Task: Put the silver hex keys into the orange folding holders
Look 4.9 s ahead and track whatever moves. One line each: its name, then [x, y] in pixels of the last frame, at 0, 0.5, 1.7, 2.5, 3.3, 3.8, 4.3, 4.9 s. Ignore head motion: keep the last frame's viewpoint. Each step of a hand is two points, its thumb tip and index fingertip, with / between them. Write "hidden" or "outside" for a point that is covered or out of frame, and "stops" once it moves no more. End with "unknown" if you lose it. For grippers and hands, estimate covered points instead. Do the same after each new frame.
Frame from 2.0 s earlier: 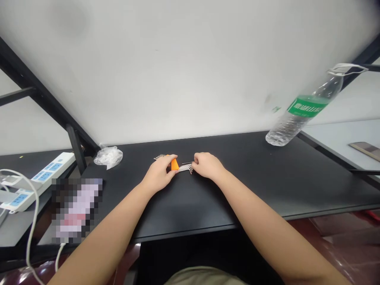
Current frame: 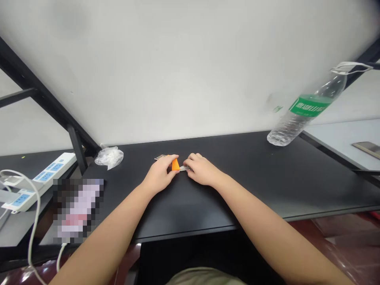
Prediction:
large silver hex key: hidden hidden [183, 174] [184, 170] [183, 161] [183, 162] [183, 163] hidden
left hand: [177, 170]/[179, 157] [177, 171]/[179, 158] [175, 170]/[180, 157] [175, 170]/[179, 157] [175, 168]/[177, 155] [174, 167]/[174, 153] [175, 169]/[176, 155] [172, 167]/[172, 149]
right hand: [189, 171]/[185, 167] [189, 170]/[185, 167] [189, 175]/[190, 175] [190, 171]/[187, 172] [191, 159]/[187, 161] [191, 160]/[188, 162] [191, 161]/[188, 164] [191, 170]/[190, 171]

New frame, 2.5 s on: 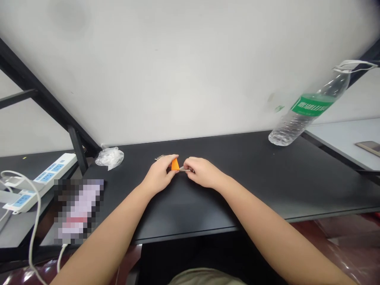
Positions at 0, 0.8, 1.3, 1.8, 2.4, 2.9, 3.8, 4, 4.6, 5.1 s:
large silver hex key: [184, 170] [184, 161] [183, 162] [183, 164] hidden hidden hidden hidden hidden hidden
left hand: [175, 170]/[179, 157] [175, 168]/[177, 155] [174, 167]/[174, 154] [175, 169]/[176, 155] [173, 168]/[172, 150] [173, 168]/[175, 155] [176, 169]/[176, 155] [176, 169]/[175, 154] [177, 171]/[177, 157] [179, 174]/[179, 159]
right hand: [190, 172]/[188, 172] [192, 160]/[188, 162] [192, 160]/[188, 163] [191, 162]/[189, 164] [192, 171]/[191, 171] [194, 167]/[193, 170] [192, 163]/[191, 165] [192, 162]/[191, 164] [192, 162]/[190, 165] [189, 166]/[188, 168]

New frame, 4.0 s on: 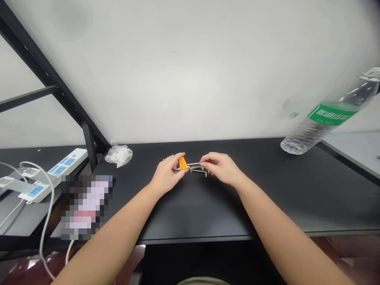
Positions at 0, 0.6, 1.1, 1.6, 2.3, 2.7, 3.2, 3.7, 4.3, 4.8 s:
left hand: [186, 170]/[185, 155] [186, 172]/[186, 157] [188, 175]/[189, 160] [187, 174]/[190, 160] [187, 174]/[189, 160] [185, 174]/[188, 159] [188, 173]/[190, 159] [189, 174]/[192, 161] [190, 173]/[191, 158] [191, 171]/[191, 157]
right hand: [203, 164]/[201, 166] [202, 164]/[200, 167] [199, 168]/[198, 170] [193, 173]/[190, 169] [195, 170]/[192, 170] [205, 176]/[205, 176] [201, 168]/[197, 171] [203, 164]/[200, 167] [194, 169]/[192, 167] [193, 166]/[189, 164]

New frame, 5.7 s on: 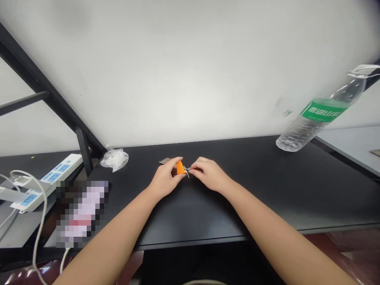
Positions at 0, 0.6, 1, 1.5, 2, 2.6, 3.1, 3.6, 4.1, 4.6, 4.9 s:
orange hex key holder: [180, 168] [179, 167] [179, 168] [180, 167] [182, 169] [184, 175] [182, 169] [182, 171] [182, 171] [183, 174] [184, 175]
silver hex key: hidden [192, 173] [196, 173] [190, 166] [189, 166] hidden hidden hidden hidden hidden hidden
silver hex key: hidden hidden hidden hidden hidden hidden [196, 175] [189, 169] [189, 168] [188, 169] hidden
left hand: [184, 174]/[183, 158] [182, 174]/[183, 160] [182, 175]/[184, 161] [183, 175]/[184, 161] [184, 176]/[186, 162] [187, 180]/[188, 177] [184, 177]/[185, 161] [184, 178]/[186, 164] [185, 179]/[186, 165] [186, 180]/[187, 173] [187, 183]/[189, 172]
right hand: [192, 171]/[191, 173] [200, 174]/[201, 175] [205, 175]/[206, 178] [200, 170]/[197, 172] [199, 167]/[192, 170] [192, 173]/[188, 176] [204, 179]/[203, 180] [199, 174]/[198, 175] [198, 168]/[196, 172] [195, 173]/[189, 171] [194, 171]/[190, 175]

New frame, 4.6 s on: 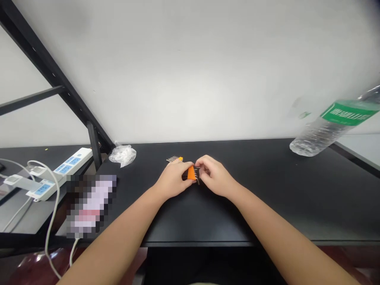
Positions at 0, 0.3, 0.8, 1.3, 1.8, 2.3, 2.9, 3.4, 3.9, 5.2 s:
orange hex key holder: [191, 173] [192, 175] [193, 176] [191, 172] [192, 172] [192, 174] [193, 175] [192, 177] [191, 173] [209, 164]
orange hex key holder: [179, 160] [179, 160] [179, 160] [179, 160] [179, 160] [179, 160] [179, 160] [179, 160] [179, 160] [179, 168]
thin silver hex key: hidden hidden hidden hidden hidden hidden hidden [206, 173] [198, 169] hidden
left hand: [194, 180]/[195, 172] [195, 182]/[197, 172] [196, 182]/[199, 172] [193, 180]/[194, 163] [193, 180]/[194, 165] [193, 181]/[194, 168] [195, 181]/[196, 172] [194, 181]/[197, 171] [193, 180]/[194, 166] [180, 173]/[182, 159]
right hand: [204, 173]/[198, 171] [202, 171]/[198, 175] [209, 169]/[204, 169] [212, 174]/[212, 178] [209, 173]/[206, 175] [207, 172]/[200, 174] [205, 171]/[201, 170] [214, 178]/[214, 179] [206, 172]/[204, 175] [209, 168]/[207, 165]

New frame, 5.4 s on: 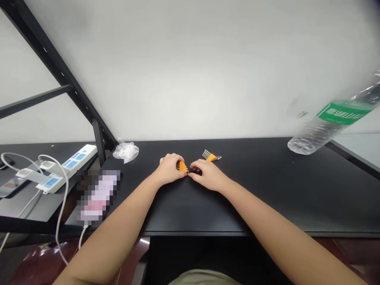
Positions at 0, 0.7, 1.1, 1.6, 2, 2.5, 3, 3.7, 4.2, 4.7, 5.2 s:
orange hex key holder: [183, 167] [180, 164] [188, 165] [189, 168] [183, 164] [187, 166] [187, 164] [192, 166] [186, 165] [188, 164] [193, 166]
large silver hex key: [188, 173] [193, 168] [194, 169] [196, 171] stops
silver hex key: hidden hidden hidden hidden hidden hidden [195, 162] [197, 167] [198, 171] hidden hidden
left hand: [185, 174]/[185, 164] [183, 170]/[184, 160] [190, 172]/[191, 162] [191, 172]/[194, 166] [186, 170]/[186, 162] [190, 172]/[191, 160] [191, 170]/[191, 161] [196, 174]/[196, 164] [189, 170]/[189, 161] [191, 171]/[192, 160] [195, 174]/[196, 164]
right hand: [192, 175]/[192, 172] [205, 171]/[203, 170] [196, 172]/[193, 169] [198, 173]/[194, 172] [209, 167]/[204, 165] [208, 173]/[205, 173] [205, 167]/[200, 164] [200, 170]/[197, 168] [209, 164]/[206, 164] [202, 171]/[200, 168] [200, 169]/[197, 166]

